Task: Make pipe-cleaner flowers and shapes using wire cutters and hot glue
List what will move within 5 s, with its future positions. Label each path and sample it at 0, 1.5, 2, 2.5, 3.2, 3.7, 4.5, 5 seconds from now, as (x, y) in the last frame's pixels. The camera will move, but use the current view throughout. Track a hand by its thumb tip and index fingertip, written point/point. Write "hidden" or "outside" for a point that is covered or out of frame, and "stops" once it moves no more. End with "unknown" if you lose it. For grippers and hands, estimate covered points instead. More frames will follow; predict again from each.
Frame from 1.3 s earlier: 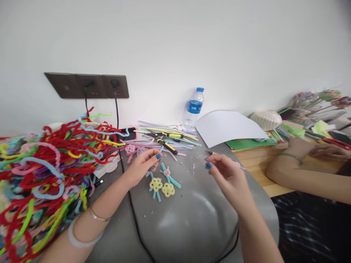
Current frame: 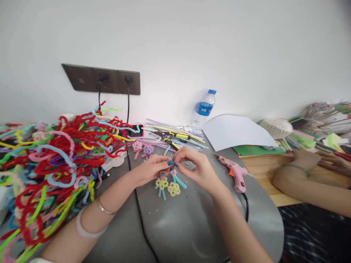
left hand: (175, 164)/(173, 169) (159, 157)/(160, 159) (159, 157)/(161, 159) (163, 165)/(166, 167) (160, 160)/(163, 162) (160, 161)/(164, 162) (167, 157)/(169, 159) (163, 158)/(166, 161)
right hand: (177, 162)/(176, 165) (173, 163)/(170, 164) (172, 160)/(171, 161) (173, 158)/(171, 158) (175, 163)/(169, 165) (179, 161)/(175, 161) (184, 180)/(182, 183) (184, 179)/(182, 181)

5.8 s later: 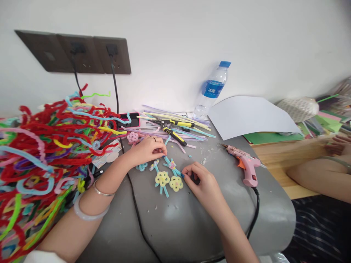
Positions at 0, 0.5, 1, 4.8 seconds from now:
yellow pipe-cleaner flower with blue stem and pink bow: (175, 178) (175, 177) (175, 178) (174, 160)

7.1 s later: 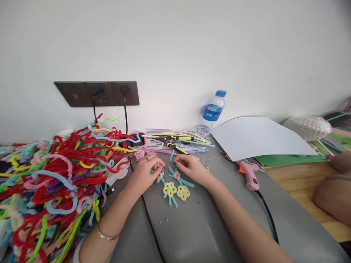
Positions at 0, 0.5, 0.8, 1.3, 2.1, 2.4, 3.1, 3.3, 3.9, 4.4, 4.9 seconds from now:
yellow pipe-cleaner flower with blue stem and pink bow: (182, 186) (182, 190) (182, 196) stops
left hand: (159, 165)/(164, 167) (162, 168)/(166, 170) (164, 171)/(167, 173) (162, 170)/(166, 172) (162, 170)/(166, 172) (162, 170)/(166, 172) (163, 170)/(166, 172) (163, 170)/(166, 172) (172, 178)/(176, 181) (174, 179)/(176, 181) (174, 180)/(176, 181)
right hand: (175, 163)/(176, 168) (174, 167)/(175, 177) (174, 172)/(178, 181) (176, 170)/(174, 171) (177, 170)/(175, 169) (177, 172)/(176, 171) (177, 172)/(175, 169) (176, 170)/(176, 168) stops

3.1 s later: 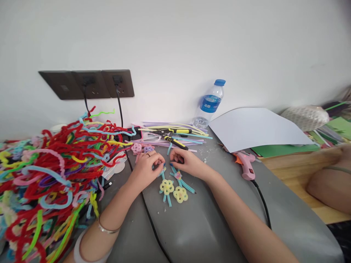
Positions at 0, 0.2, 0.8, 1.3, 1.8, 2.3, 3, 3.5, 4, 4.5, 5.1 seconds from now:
left hand: (160, 163)/(163, 165) (160, 163)/(163, 165) (168, 170)/(173, 173) (171, 171)/(173, 173) (171, 172)/(173, 173) (170, 171)/(172, 173) (172, 171)/(172, 173) (170, 171)/(172, 174) (170, 171)/(172, 174) (163, 161)/(167, 166) (159, 171)/(156, 174)
right hand: (174, 164)/(172, 162) (173, 163)/(173, 161) (175, 164)/(174, 163) (175, 163)/(174, 161) (175, 164)/(175, 160) (175, 164)/(175, 160) (174, 165)/(174, 160) (173, 164)/(174, 160) (173, 165)/(174, 161) (172, 158)/(174, 157) (172, 154)/(174, 157)

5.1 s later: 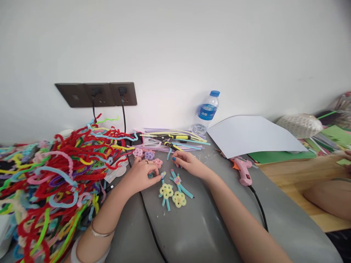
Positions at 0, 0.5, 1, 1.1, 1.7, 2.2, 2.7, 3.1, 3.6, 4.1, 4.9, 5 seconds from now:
yellow pipe-cleaner flower with blue stems: (166, 191) (168, 192) (164, 187) (162, 185) (161, 180) (161, 181) (163, 185) stops
yellow pipe-cleaner flower with blue stem and pink bow: (179, 192) (179, 192) (179, 192) (179, 192) (171, 187) (172, 187) (174, 190) stops
left hand: (159, 175)/(156, 178) (159, 179)/(159, 179) (155, 172)/(159, 171) (155, 169)/(159, 169) (156, 166)/(159, 165) (157, 167)/(160, 166) (158, 171)/(162, 167) (153, 168)/(157, 163) (142, 162)/(147, 160) (138, 162)/(142, 159) (150, 170)/(151, 169) (149, 169)/(151, 168)

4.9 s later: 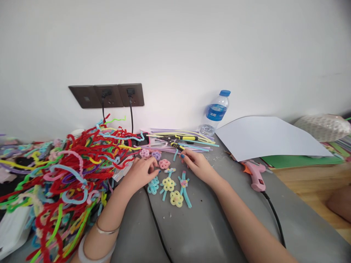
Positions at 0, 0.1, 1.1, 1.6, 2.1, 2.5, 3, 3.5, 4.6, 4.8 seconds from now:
yellow pipe-cleaner flower with blue stems: (168, 185) (168, 185) (168, 185) (168, 185) (168, 185) (168, 185) (168, 185) (171, 182) (177, 171) (175, 169)
yellow pipe-cleaner flower with blue stem and pink bow: (180, 192) (180, 192) (180, 192) (180, 192) (179, 195) (179, 194) (179, 195) (184, 186) (191, 170) (189, 170)
left hand: (156, 170)/(157, 169) (156, 169)/(158, 168) (151, 165)/(155, 167) (149, 169)/(152, 170) (149, 170)/(152, 171) (149, 170)/(153, 171) (149, 170)/(153, 171) (149, 171)/(152, 171) (152, 171)/(154, 173) (154, 171)/(156, 173)
right hand: (182, 155)/(181, 160) (182, 155)/(181, 160) (182, 156)/(181, 160) (183, 166)/(188, 173) (186, 180)/(186, 178) (187, 165)/(184, 167) (187, 181)/(185, 178) (185, 171)/(184, 165) (191, 156)/(193, 151) (190, 157)/(192, 151)

